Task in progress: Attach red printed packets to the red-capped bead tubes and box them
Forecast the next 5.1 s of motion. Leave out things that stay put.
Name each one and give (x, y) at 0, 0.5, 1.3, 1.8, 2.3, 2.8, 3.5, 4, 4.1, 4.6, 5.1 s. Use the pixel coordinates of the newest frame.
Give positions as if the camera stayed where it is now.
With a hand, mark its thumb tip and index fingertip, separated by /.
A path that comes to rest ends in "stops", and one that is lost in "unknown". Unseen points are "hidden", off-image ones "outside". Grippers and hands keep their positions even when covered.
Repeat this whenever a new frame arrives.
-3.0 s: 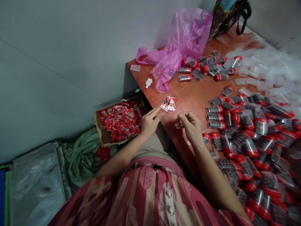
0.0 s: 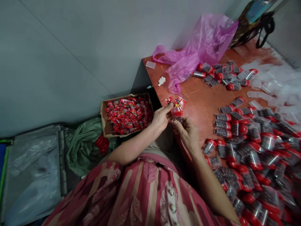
red printed packet: (176, 110) (176, 105) (178, 106) (175, 108) (176, 110) (168, 112) (165, 109) (174, 113) stops
red-capped bead tube: (176, 121) (180, 118) (181, 117) (178, 119) (177, 122) (166, 123) (167, 122) (174, 124) stops
left hand: (174, 102)/(172, 106) (183, 111)/(180, 114) (184, 117)/(182, 119) (183, 114)/(181, 119) (181, 117)/(180, 122) (168, 119)/(170, 122) (170, 114)/(170, 118) (178, 120)/(175, 122) (178, 122)/(177, 125) (175, 117)/(173, 122) (171, 121)/(172, 125)

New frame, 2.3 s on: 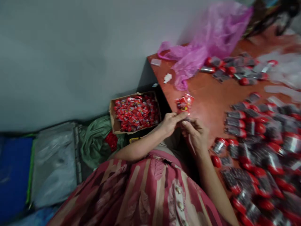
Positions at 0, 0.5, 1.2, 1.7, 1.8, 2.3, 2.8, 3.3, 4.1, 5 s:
red printed packet: (183, 107) (174, 108) (172, 106) (181, 109) (182, 109) (179, 109) (180, 111) (182, 110) (180, 114) (180, 115)
red-capped bead tube: (184, 118) (176, 119) (175, 118) (181, 120) (182, 121) (180, 120) (180, 122) stops
left hand: (189, 113)/(187, 119) (175, 116)/(177, 119) (177, 111)/(177, 114) (185, 116)/(183, 119) (186, 118)/(184, 122) (183, 114)/(180, 118) (179, 117)/(179, 121) (176, 116)/(176, 118) (185, 123)/(183, 127) (184, 123)/(183, 127)
right hand: (184, 123)/(185, 122) (174, 122)/(177, 122) (174, 123)/(177, 123) (182, 125)/(184, 124) (183, 124)/(184, 124) (180, 125)/(182, 124) (182, 125)/(182, 125) (182, 125)/(183, 124) (184, 127)/(186, 127) (185, 125)/(187, 125)

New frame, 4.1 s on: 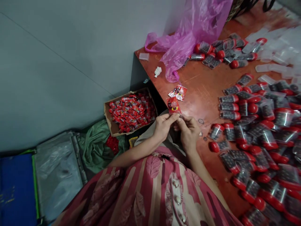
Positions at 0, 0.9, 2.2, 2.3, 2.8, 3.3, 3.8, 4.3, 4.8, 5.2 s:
red printed packet: (174, 106) (173, 107) (171, 106) (175, 105) (185, 101) (183, 103) (188, 105) (186, 107) (181, 106) (180, 105)
red-capped bead tube: (175, 116) (176, 115) (175, 113) (177, 114) (183, 110) (182, 111) (184, 112) (183, 113) (180, 113) (180, 112)
left hand: (179, 114)/(179, 118) (178, 114)/(178, 119) (175, 110)/(175, 112) (177, 110)/(177, 114) (185, 119)/(183, 106) (180, 113)/(178, 107) (178, 112)/(180, 111) (175, 113)/(174, 117) (173, 117)/(174, 119) (183, 110)/(180, 114)
right hand: (179, 118)/(181, 118) (180, 116)/(182, 116) (175, 122)/(179, 110) (174, 124)/(180, 108) (182, 119)/(186, 105) (179, 121)/(185, 109) (184, 116)/(184, 112) (179, 120)/(181, 117) (179, 117)/(179, 117) (180, 119)/(187, 117)

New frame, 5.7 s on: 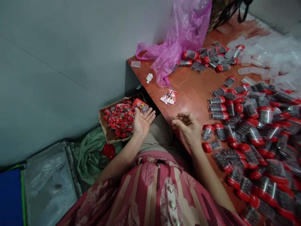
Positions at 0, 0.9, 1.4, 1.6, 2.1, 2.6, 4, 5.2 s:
red printed packet: (171, 97) (179, 89) (183, 68) (176, 78) (168, 84) (168, 88) stops
red-capped bead tube: (185, 63) (185, 63) (185, 63) (183, 64) (187, 81) hidden hidden hidden
red-capped bead tube: (190, 55) (190, 55) (190, 55) (188, 54) (188, 74) (185, 74) hidden hidden
left hand: (142, 108)/(151, 109) (177, 95)/(178, 89) (182, 76)/(176, 85) (176, 81)/(171, 89) (167, 84)/(165, 92) (167, 87)/(167, 92) (165, 91)/(165, 97) (165, 93)/(164, 99)
right hand: (174, 120)/(180, 116) (181, 87)/(184, 84) (184, 67)/(184, 69) (188, 53)/(191, 53) (189, 73)/(189, 70) (188, 87)/(189, 84) (171, 76)/(174, 66) (207, 63)/(206, 58)

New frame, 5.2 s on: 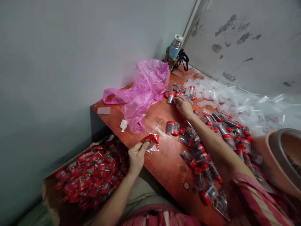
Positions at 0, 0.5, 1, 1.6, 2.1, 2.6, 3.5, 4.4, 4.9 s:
right hand: (176, 103)/(174, 98) (182, 112)/(182, 106) unknown

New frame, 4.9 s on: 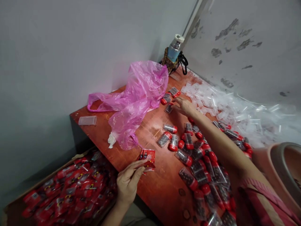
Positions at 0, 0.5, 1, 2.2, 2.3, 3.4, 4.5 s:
red printed packet: (148, 163) (147, 163) (144, 158) (131, 225) (129, 220) (109, 209) (116, 195)
small stack of red printed packets: (148, 157) (148, 157) (148, 157) (143, 160) (144, 163) hidden (144, 170)
red-capped bead tube: (164, 139) (164, 139) (164, 139) (164, 139) (164, 139) (164, 139) (162, 150)
red-capped bead tube: (170, 108) (175, 115) hidden hidden hidden hidden hidden
left hand: (141, 167)/(146, 167) (142, 167)/(146, 165) (142, 160)/(143, 170) outside/(132, 223) outside/(130, 217) (109, 210)/(111, 205) (115, 192)/(116, 191)
right hand: (172, 106)/(171, 102) (173, 110)/(171, 108) (169, 126)/(167, 122) (146, 180)/(142, 163) (154, 178)/(151, 160) (118, 188)/(117, 183) (157, 156)/(161, 154)

